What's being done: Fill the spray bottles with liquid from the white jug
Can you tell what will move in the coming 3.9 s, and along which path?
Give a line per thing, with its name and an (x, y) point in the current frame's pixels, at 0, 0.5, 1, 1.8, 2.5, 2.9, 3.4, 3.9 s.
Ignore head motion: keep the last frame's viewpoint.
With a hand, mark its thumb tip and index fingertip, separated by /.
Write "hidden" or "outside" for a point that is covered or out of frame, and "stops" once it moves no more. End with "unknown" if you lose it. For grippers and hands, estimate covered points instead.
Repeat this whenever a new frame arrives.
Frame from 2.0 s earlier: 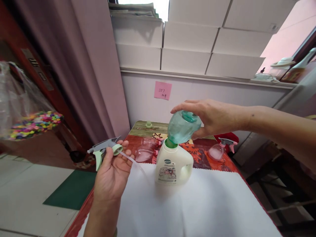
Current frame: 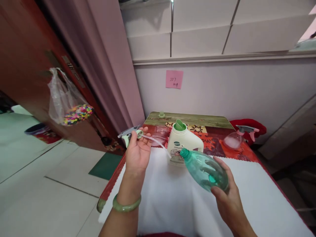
white jug with green spout: (184, 142) (184, 142) (184, 142) (184, 142) (184, 142) (184, 142) (191, 151) (198, 160)
green translucent bottle: (205, 170) (196, 177) (188, 178) (181, 186) (176, 181) (164, 181) (142, 168) (155, 158)
green and grey spray head: (131, 134) (135, 143) (162, 153) (162, 155) (152, 153) (148, 158) (148, 143) (168, 153)
left hand: (134, 131)/(140, 129) (141, 137)/(147, 135) (168, 150)/(172, 148) (166, 156)/(170, 153) (158, 155)/(165, 152) (152, 170)/(156, 160) (146, 164)/(139, 156) (156, 164)/(157, 152)
right hand: (212, 184)/(214, 159) (193, 196)/(210, 170) (182, 193)/(204, 178) (200, 177)/(171, 184) (193, 182)/(171, 180) (165, 197)/(166, 177) unknown

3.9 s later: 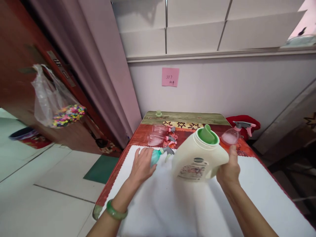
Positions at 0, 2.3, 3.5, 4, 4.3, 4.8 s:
white jug with green spout: (198, 158) (158, 162) stops
green translucent bottle: (154, 158) (164, 134) hidden hidden hidden hidden
green and grey spray head: (168, 152) (179, 141) hidden hidden hidden hidden
pink translucent bottle: (231, 136) (233, 133) (196, 183) (196, 186) (193, 186) (196, 170)
pink and grey spray head: (244, 126) (248, 123) (192, 136) (180, 139) (172, 141) (54, 137)
left hand: (155, 164)/(156, 152) (122, 150)/(109, 140) (187, 150)/(192, 144) (168, 147)/(178, 143) (166, 146)/(176, 144) (49, 149)/(69, 133)
right hand: (232, 147)/(217, 151) (225, 132)/(237, 133) (206, 165)/(174, 179) (214, 169)/(176, 164) (206, 180)/(185, 164) (193, 183)/(205, 154)

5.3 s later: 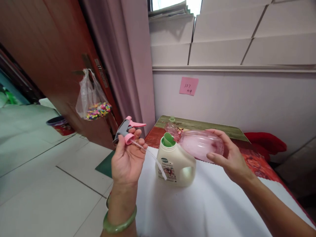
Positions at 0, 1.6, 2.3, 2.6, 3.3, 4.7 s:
pink translucent bottle: (201, 145) (188, 130) (176, 121) (175, 121) (178, 121) (224, 163)
pink and grey spray head: (126, 130) (138, 131) (141, 131) (140, 131) (142, 131) (127, 126)
left hand: (120, 136)/(131, 130) (135, 135)/(142, 134) (139, 135)/(144, 133) (138, 135)/(144, 133) (140, 137)/(146, 134) (126, 133)/(132, 132)
right hand: (205, 152)/(207, 132) (190, 137)/(188, 113) (174, 130)/(164, 103) (174, 130)/(164, 104) (176, 129)/(167, 104) (229, 169)/(232, 147)

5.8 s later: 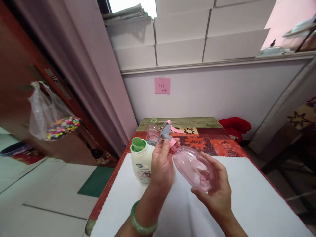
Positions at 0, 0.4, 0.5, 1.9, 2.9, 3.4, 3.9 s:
pink translucent bottle: (195, 169) (197, 165) (198, 164) (194, 172) (219, 165) (222, 164) (209, 165)
pink and grey spray head: (167, 133) (171, 133) (173, 133) (177, 133) (240, 138) (244, 141) (224, 144)
left hand: (166, 137)/(171, 137) (171, 138)/(175, 138) (173, 138)/(177, 138) (178, 142)/(184, 143) (142, 159)/(119, 145) (173, 201)/(168, 181) (167, 171)/(159, 164)
right hand: (193, 187)/(208, 158) (187, 180)/(208, 168) (187, 179)/(204, 172) (205, 172)/(181, 173) (226, 167)/(222, 159) (231, 166)/(228, 159) (210, 164)/(207, 159)

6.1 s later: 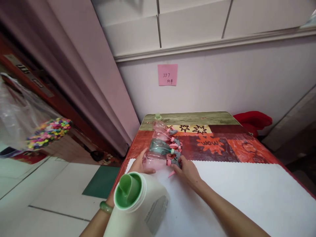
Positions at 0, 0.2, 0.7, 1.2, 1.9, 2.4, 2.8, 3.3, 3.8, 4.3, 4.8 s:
white jug with green spout: (139, 211) (139, 211) (139, 211) (137, 216) (146, 169) (144, 166) stops
pink translucent bottle: (154, 161) (154, 155) (157, 148) (165, 153) (165, 153) (165, 153) (165, 153) (165, 153) (165, 153) (188, 151) (213, 179)
pink and grey spray head: (174, 163) (173, 156) (176, 148) (178, 154) (178, 154) (178, 154) (178, 154) (178, 154) (174, 151) (212, 151) (214, 167)
left hand: (154, 171)/(149, 149) (155, 164)/(149, 145) (153, 157)/(145, 141) outside/(122, 223) (142, 180)/(135, 177) (210, 188)/(200, 193) (212, 132)/(225, 166) (205, 189)/(201, 190) (198, 196)/(199, 195) (200, 198)/(194, 180) (219, 181)/(199, 158)
right hand: (173, 165)/(178, 165) (172, 159)/(176, 160) (177, 152)/(183, 153) (217, 177)/(218, 170) (215, 188)/(219, 170) (230, 162)/(219, 172) unknown

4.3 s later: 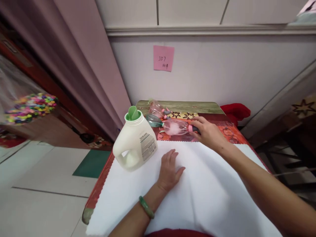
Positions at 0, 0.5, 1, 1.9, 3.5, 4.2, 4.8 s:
pink translucent bottle: (175, 128) (193, 149) (191, 148) (196, 147) (194, 151) (187, 146) (191, 144)
pink and grey spray head: (196, 129) (195, 137) (196, 136) (218, 133) (211, 141) (222, 145) (227, 147)
left hand: (183, 167)/(179, 154) (199, 155)/(185, 137) (194, 153)/(185, 139) (200, 164)/(183, 137) (198, 162)/(184, 140) (191, 152)/(181, 137) (193, 149)/(184, 139)
right hand: (191, 130)/(189, 126) (193, 135)/(189, 120) (190, 144)/(193, 136) (206, 129)/(201, 131) (199, 133)/(199, 138) unknown

